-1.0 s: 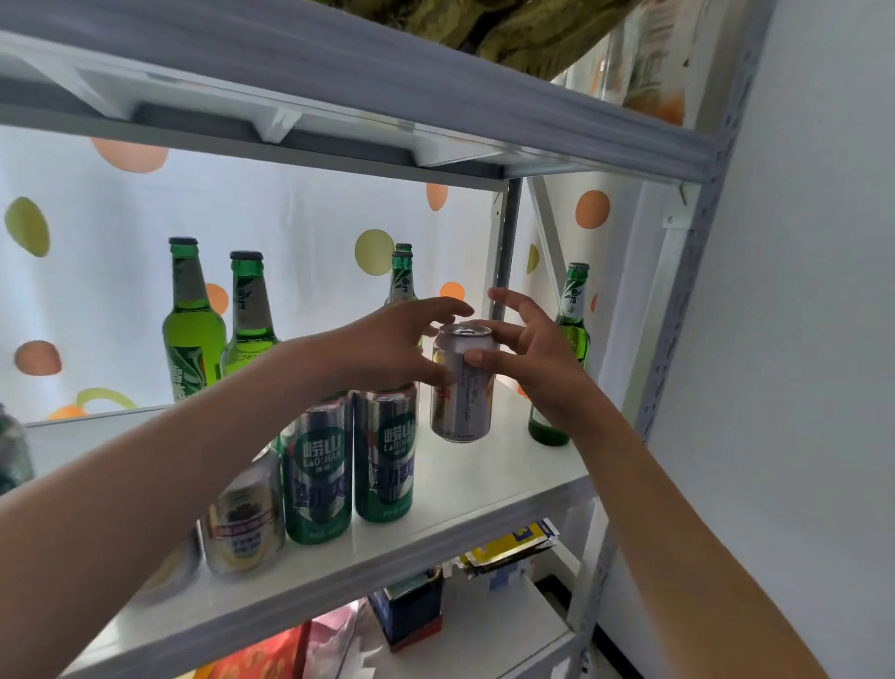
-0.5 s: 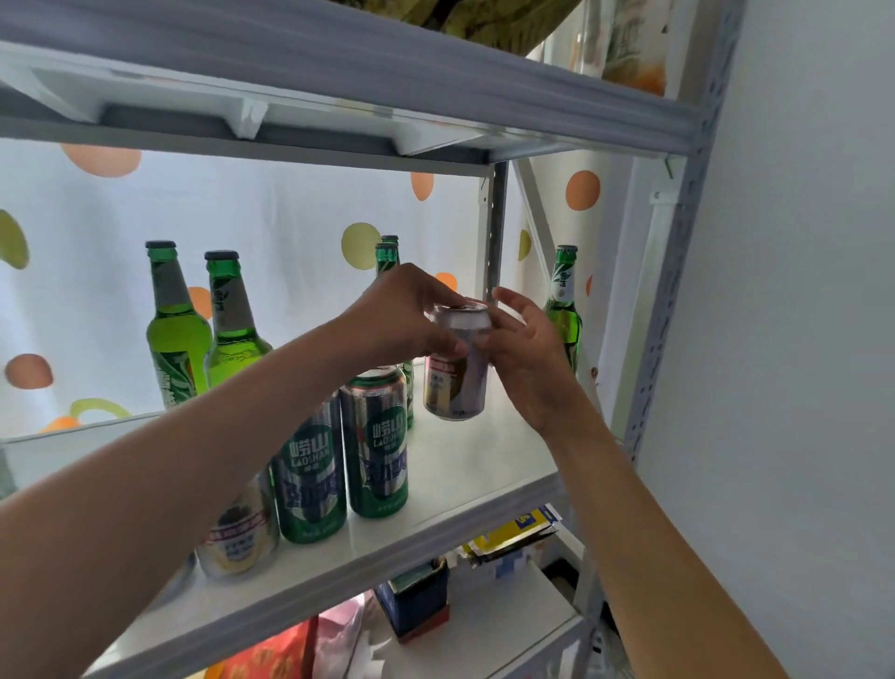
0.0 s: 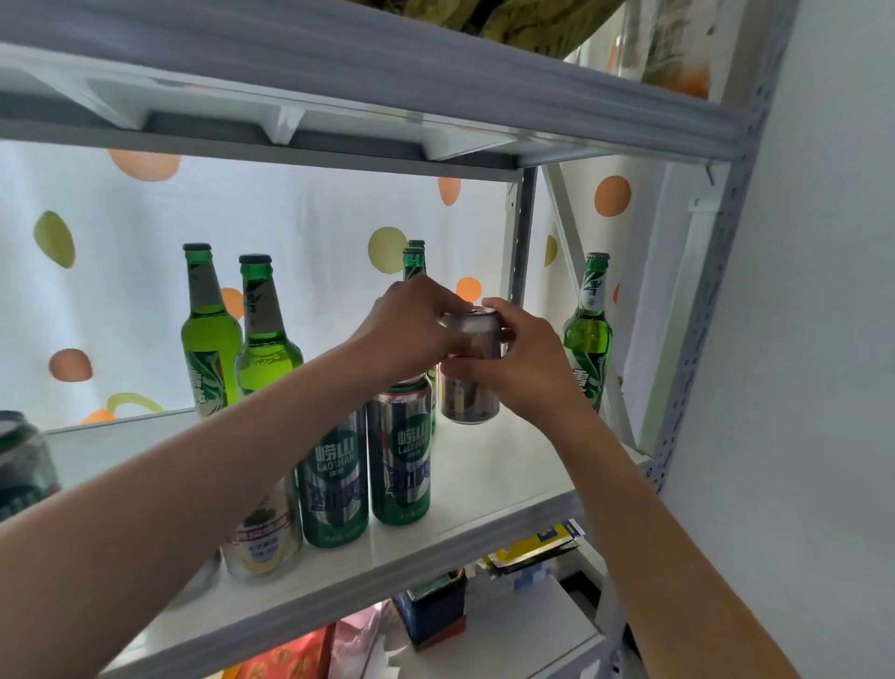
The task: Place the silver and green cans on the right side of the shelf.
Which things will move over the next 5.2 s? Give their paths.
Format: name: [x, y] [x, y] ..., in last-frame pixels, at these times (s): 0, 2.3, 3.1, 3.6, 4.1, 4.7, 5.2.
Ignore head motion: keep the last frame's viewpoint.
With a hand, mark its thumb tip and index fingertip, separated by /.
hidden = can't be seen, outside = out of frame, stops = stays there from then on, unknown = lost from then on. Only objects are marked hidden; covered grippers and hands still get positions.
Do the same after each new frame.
short silver beer can: [470, 365] [452, 437] stops
short silver beer can: hidden hidden hidden [308, 278] [389, 252] [488, 348] [514, 383]
left hand: [484, 342]/[483, 320] [295, 359]/[322, 333] [293, 376]/[329, 343] [315, 355]/[353, 347] [330, 313]/[360, 302] [421, 350]/[445, 335] [439, 376]/[453, 364]

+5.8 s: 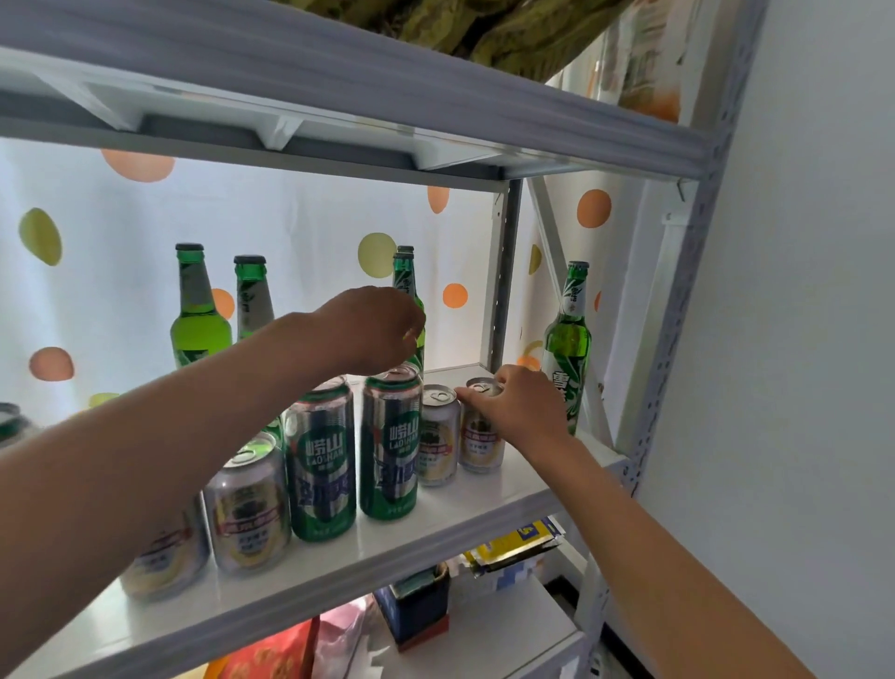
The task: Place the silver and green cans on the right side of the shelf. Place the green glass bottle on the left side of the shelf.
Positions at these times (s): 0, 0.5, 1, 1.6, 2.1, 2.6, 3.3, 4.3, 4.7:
green glass beer bottle: [404, 343] [404, 343] [403, 345] [401, 346] [420, 312] [436, 186] hidden hidden hidden
green glass beer bottle: [565, 358] [565, 358] [555, 370] [533, 371] [516, 332] [559, 230] hidden hidden hidden
left hand: [415, 334]/[414, 340] [409, 290]/[391, 289] [437, 272]/[409, 278] [422, 269]/[415, 279] [436, 197]/[418, 237] [520, 0]/[473, 143] unknown
right hand: [454, 385]/[498, 397] [519, 314]/[533, 330] [535, 267]/[548, 278] [528, 280]/[523, 297] [509, 272]/[516, 298] [529, 143]/[540, 210] unknown

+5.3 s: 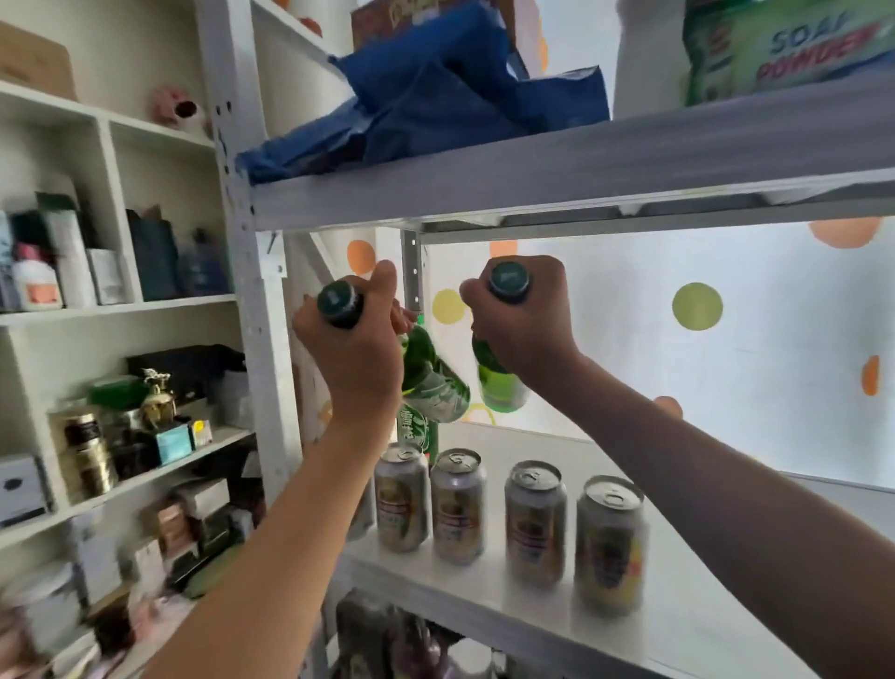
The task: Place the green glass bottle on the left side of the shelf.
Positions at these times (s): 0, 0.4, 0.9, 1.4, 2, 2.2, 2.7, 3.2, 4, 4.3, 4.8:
green glass beer bottle: [417, 370] [463, 385] [479, 409] [476, 406] [470, 404] stops
green glass beer bottle: [501, 357] [532, 385] [532, 409] [525, 411] [516, 408] [512, 407] [510, 406] [511, 391] stops
left hand: [390, 261]/[409, 309] [459, 292]/[458, 310] [492, 312]/[490, 333] [505, 325]/[488, 333] [480, 330]/[466, 322] [475, 331]/[462, 323] [471, 339]/[476, 291] [607, 372]/[607, 302] unknown
right hand: [471, 288]/[498, 310] [511, 300]/[520, 314] [502, 310]/[517, 330] [506, 376]/[507, 367] [509, 407]/[514, 369] [500, 407]/[513, 371] [493, 403]/[509, 364] [626, 397]/[638, 334] unknown

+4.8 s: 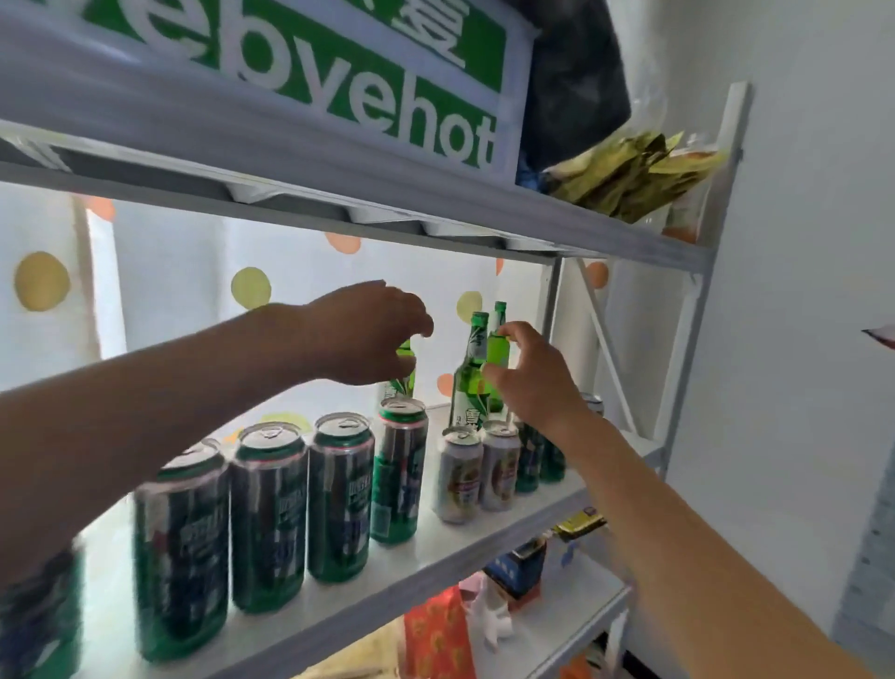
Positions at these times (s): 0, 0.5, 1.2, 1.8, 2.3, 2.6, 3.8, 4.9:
green glass beer bottle: [397, 375] [397, 375] [403, 382] [411, 346] [325, 330] [188, 308] hidden hidden
green glass beer bottle: [471, 385] [473, 394] [469, 397] [459, 354] [378, 312] [245, 305] hidden hidden
left hand: [420, 350]/[437, 323] [406, 327]/[391, 326] [426, 326]/[417, 317] [401, 263]/[410, 272] [303, 222]/[311, 253] [121, 169]/[165, 224] unknown
right hand: [484, 365]/[494, 331] [448, 329]/[467, 338] [456, 330]/[461, 338] [452, 285]/[456, 297] [327, 257]/[375, 282] [193, 256]/[269, 280] unknown

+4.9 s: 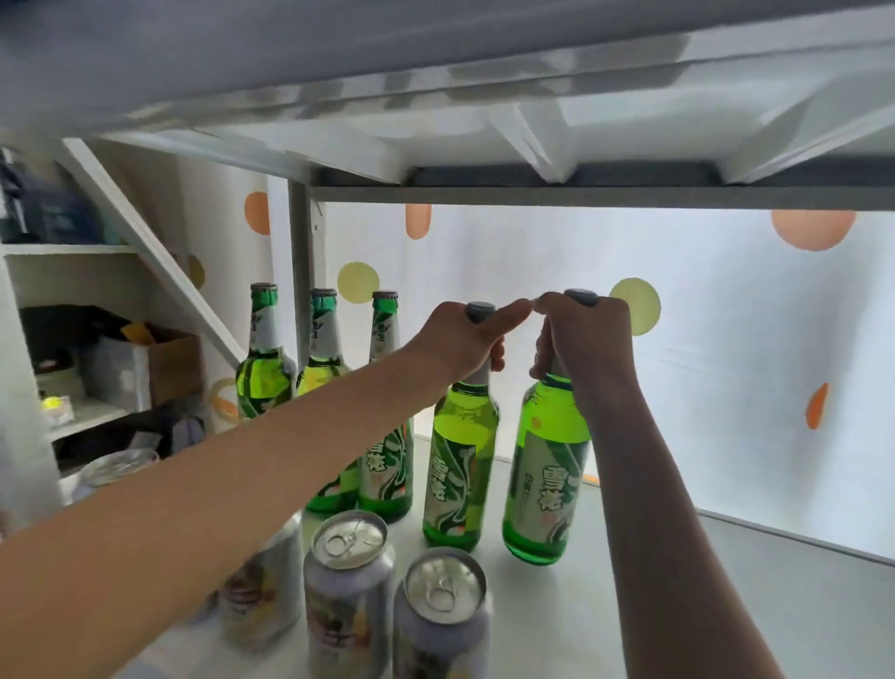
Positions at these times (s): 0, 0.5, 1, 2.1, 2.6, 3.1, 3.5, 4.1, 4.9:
green glass beer bottle: [463, 441] [458, 441] [450, 441] [439, 425] stops
green glass beer bottle: [550, 448] [529, 454] [509, 454] [500, 437] stops
left hand: [528, 298]/[503, 347] [511, 312]/[485, 340] [480, 331]/[460, 306] [684, 495]/[696, 404] unknown
right hand: [536, 308]/[534, 325] [525, 271]/[521, 343] [531, 271]/[501, 344] [776, 504]/[767, 431] unknown

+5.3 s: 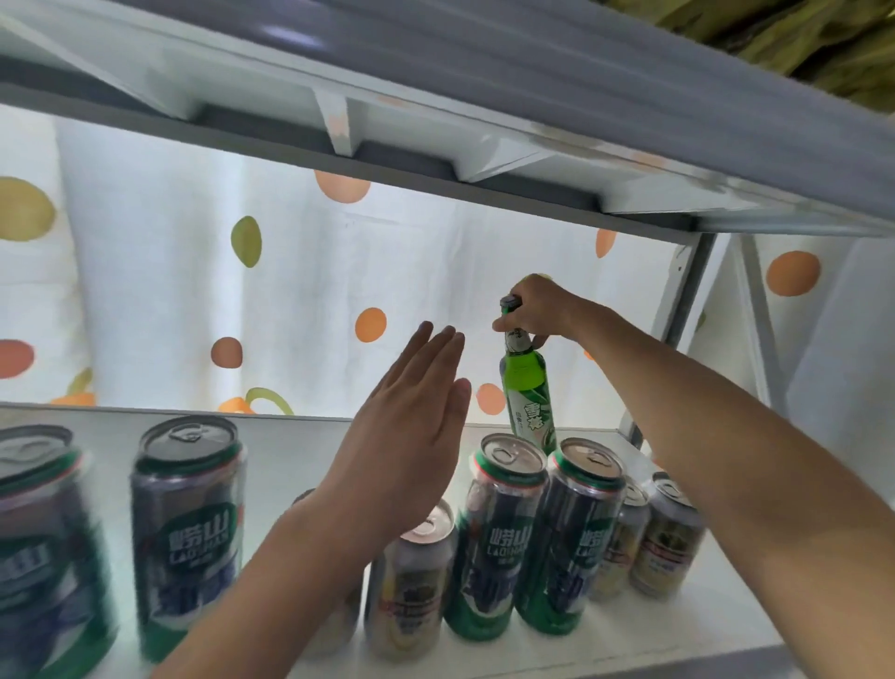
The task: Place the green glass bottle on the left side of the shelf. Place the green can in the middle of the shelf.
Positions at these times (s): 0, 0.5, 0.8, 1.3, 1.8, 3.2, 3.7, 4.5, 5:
green glass beer bottle: [527, 388] [299, 254] outside outside outside outside outside hidden hidden
left hand: [465, 377]/[464, 320] [262, 325]/[288, 222] outside unknown
right hand: [496, 327]/[512, 321] [284, 220]/[318, 218] outside outside unknown

